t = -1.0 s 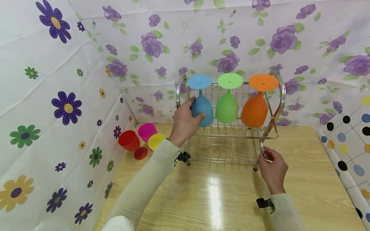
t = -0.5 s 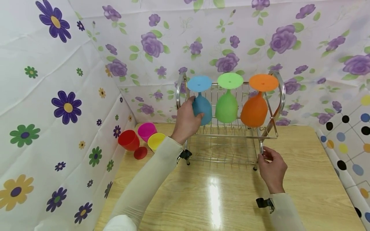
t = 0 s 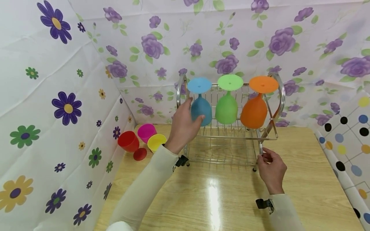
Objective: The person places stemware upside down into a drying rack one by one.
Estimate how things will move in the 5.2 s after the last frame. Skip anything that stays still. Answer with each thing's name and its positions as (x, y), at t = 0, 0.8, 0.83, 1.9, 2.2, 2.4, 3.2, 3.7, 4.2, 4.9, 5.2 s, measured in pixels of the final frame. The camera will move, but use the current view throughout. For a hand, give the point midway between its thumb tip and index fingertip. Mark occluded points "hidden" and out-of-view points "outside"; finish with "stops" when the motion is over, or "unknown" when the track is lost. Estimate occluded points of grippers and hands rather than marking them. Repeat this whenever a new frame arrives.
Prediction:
red plastic goblet: (131, 144) (131, 144) (131, 144) (131, 144) (131, 144) (131, 144) (132, 143) (129, 146) (135, 148) (170, 158) (182, 161)
left hand: (196, 107) (160, 133) (160, 135) (125, 153) (125, 149) (125, 146) (129, 143) (126, 146) (131, 151) (166, 159) (177, 162)
right hand: (257, 150) (257, 149) (257, 149) (257, 149) (257, 149) (257, 149) (257, 149) (256, 150) (256, 150) (254, 155) (251, 157)

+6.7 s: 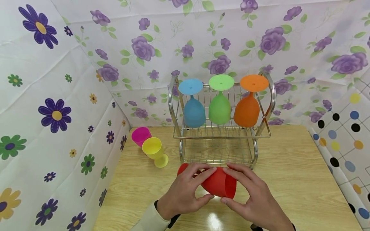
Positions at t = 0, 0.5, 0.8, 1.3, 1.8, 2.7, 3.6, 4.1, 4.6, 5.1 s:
red plastic goblet: (214, 181) (215, 174) (215, 171) (211, 174) (211, 173) (213, 166) (220, 155) (225, 151) (231, 147) (237, 147)
left hand: (213, 181) (205, 179) (201, 178) (203, 172) (203, 170) (210, 164) (217, 155) (222, 150) (229, 145) (235, 144)
right hand: (219, 182) (225, 177) (229, 174) (227, 174) (226, 173) (243, 159) (252, 149) stops

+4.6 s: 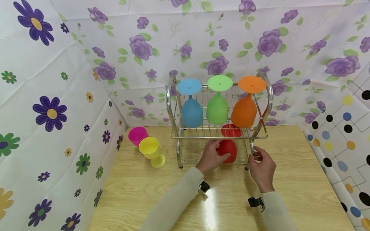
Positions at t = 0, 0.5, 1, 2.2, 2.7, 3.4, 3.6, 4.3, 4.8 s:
red plastic goblet: (228, 147) (234, 147) stops
left hand: (226, 145) (232, 144) (234, 146) (197, 151) (170, 152) (144, 154) (144, 154) (151, 150) (150, 152)

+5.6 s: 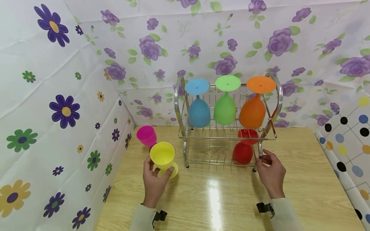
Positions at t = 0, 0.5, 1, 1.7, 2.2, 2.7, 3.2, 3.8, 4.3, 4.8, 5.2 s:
yellow plastic goblet: (164, 158) (178, 161) (190, 164) (212, 172) (215, 175) (214, 170) (214, 165) (212, 171) (210, 168) (204, 160) (208, 159)
left hand: (162, 159) (175, 161) (186, 163) (209, 172) (213, 175) (204, 171) (199, 170) (203, 167) (202, 165) (200, 159) (205, 159)
right hand: (256, 153) (258, 155) (248, 158) (223, 172) (219, 176) (224, 172) (230, 169) (228, 172) (229, 170) (239, 164) (246, 160)

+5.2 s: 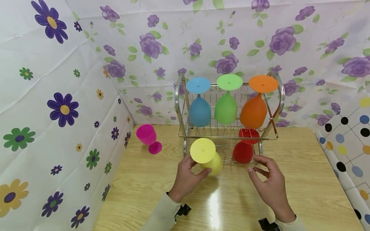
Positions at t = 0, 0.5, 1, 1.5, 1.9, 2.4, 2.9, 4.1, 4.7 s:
yellow plastic goblet: (209, 158) (212, 158) (214, 154) (216, 149) (220, 147) (223, 148) stops
left hand: (206, 159) (210, 158) (211, 153) (214, 147) (218, 146) (221, 147) (219, 146) (169, 145) (149, 144)
right hand: (246, 160) (256, 155) stops

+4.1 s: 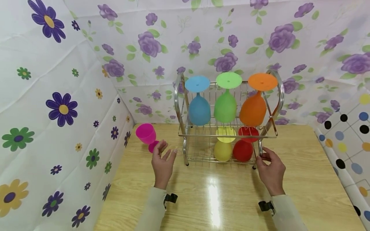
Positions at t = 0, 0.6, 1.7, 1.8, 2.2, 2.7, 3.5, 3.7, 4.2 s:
pink plastic goblet: (148, 137) (148, 137) (147, 136) (147, 137) (153, 141) (162, 153) (184, 164) (191, 166) (206, 171)
left hand: (169, 144) (148, 143) (146, 136) (146, 137) (152, 141) (160, 153) (180, 164) (187, 166) (202, 171)
right hand: (256, 151) (256, 151) (256, 151) (256, 151) (256, 151) (257, 151) (249, 156) (242, 159) (225, 172)

